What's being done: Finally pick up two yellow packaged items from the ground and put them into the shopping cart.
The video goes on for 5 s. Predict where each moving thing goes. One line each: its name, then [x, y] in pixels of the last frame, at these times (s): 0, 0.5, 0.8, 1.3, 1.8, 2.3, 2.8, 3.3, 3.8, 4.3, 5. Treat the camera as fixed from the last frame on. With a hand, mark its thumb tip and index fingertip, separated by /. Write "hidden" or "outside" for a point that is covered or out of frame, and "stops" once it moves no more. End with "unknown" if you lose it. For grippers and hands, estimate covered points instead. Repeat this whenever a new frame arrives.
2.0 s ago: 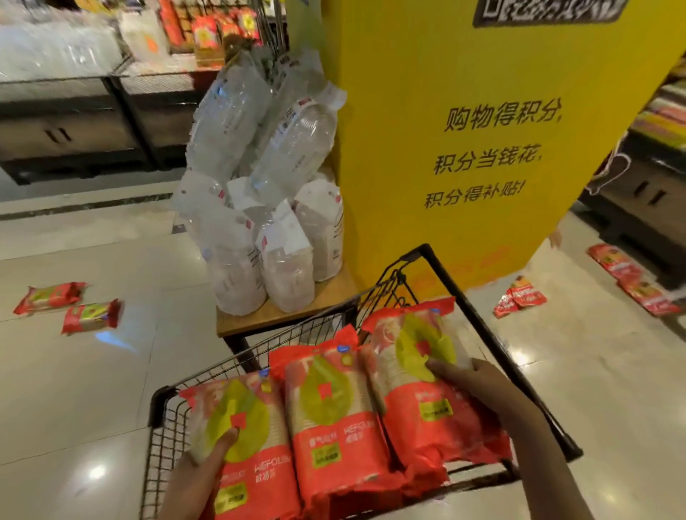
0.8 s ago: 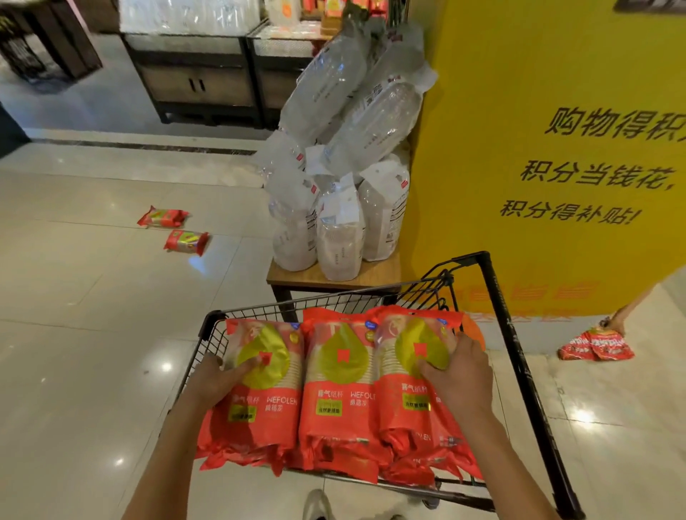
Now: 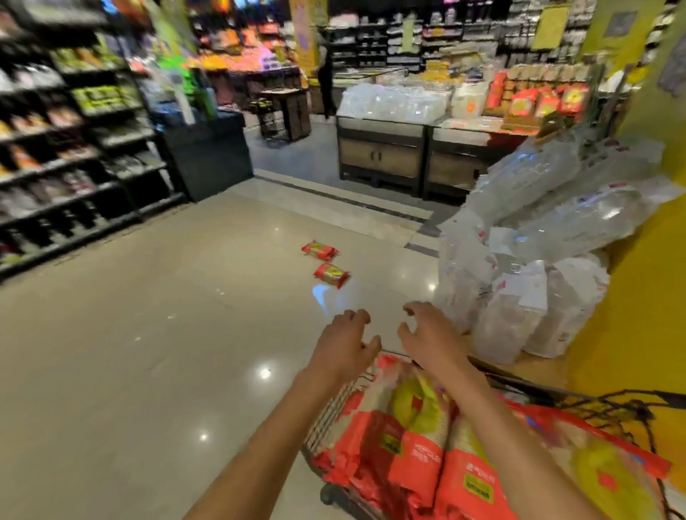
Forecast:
left hand: [379, 335]/[367, 318] [215, 319]/[213, 302] [171, 287]/[175, 274] [209, 238]/[213, 230] [238, 194]/[241, 190] [272, 162]/[275, 160] [304, 153]/[307, 152] [320, 174]/[325, 173] [319, 224]/[322, 225] [324, 247]/[332, 244] [326, 239]/[327, 241]
right hand: [402, 321]/[405, 304] [223, 313]/[235, 283] [179, 277]/[192, 255] [229, 228]/[242, 216] [250, 189]/[258, 183] [282, 162]/[288, 160] [313, 159]/[320, 159] [324, 176]/[330, 180] [324, 228]/[327, 235] [329, 266]/[326, 277] [332, 257]/[330, 265]

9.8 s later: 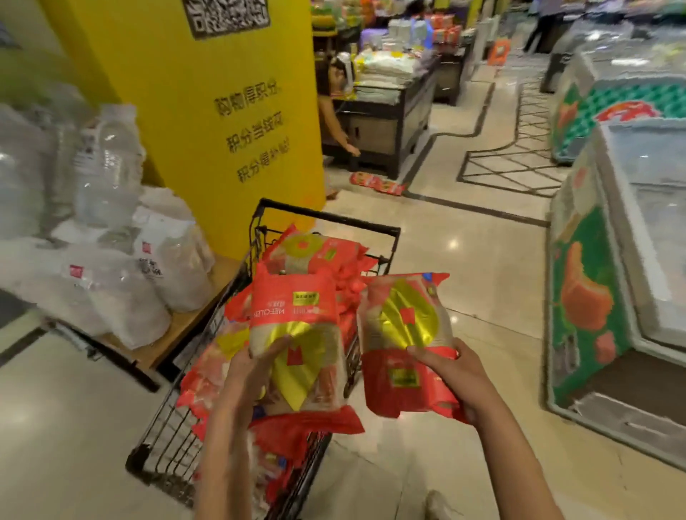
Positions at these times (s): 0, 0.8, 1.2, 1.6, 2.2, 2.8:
red and yellow pack of paper cups: [299, 347] [267, 339] [266, 339] [253, 327] [249, 308] [258, 335]
red and yellow pack of paper cups: [407, 343] [350, 252] [318, 255] [291, 270] [286, 273] [292, 286]
left hand: [288, 340]/[283, 340] [264, 330]/[249, 350] [258, 333]/[248, 348] [250, 314]/[239, 346] [271, 301]/[254, 345] [252, 333]/[253, 353]
right hand: [407, 358]/[424, 344] [361, 257]/[359, 250] [326, 255]/[327, 251] [290, 265]/[303, 269] [292, 266]/[276, 246] [295, 274]/[295, 267]

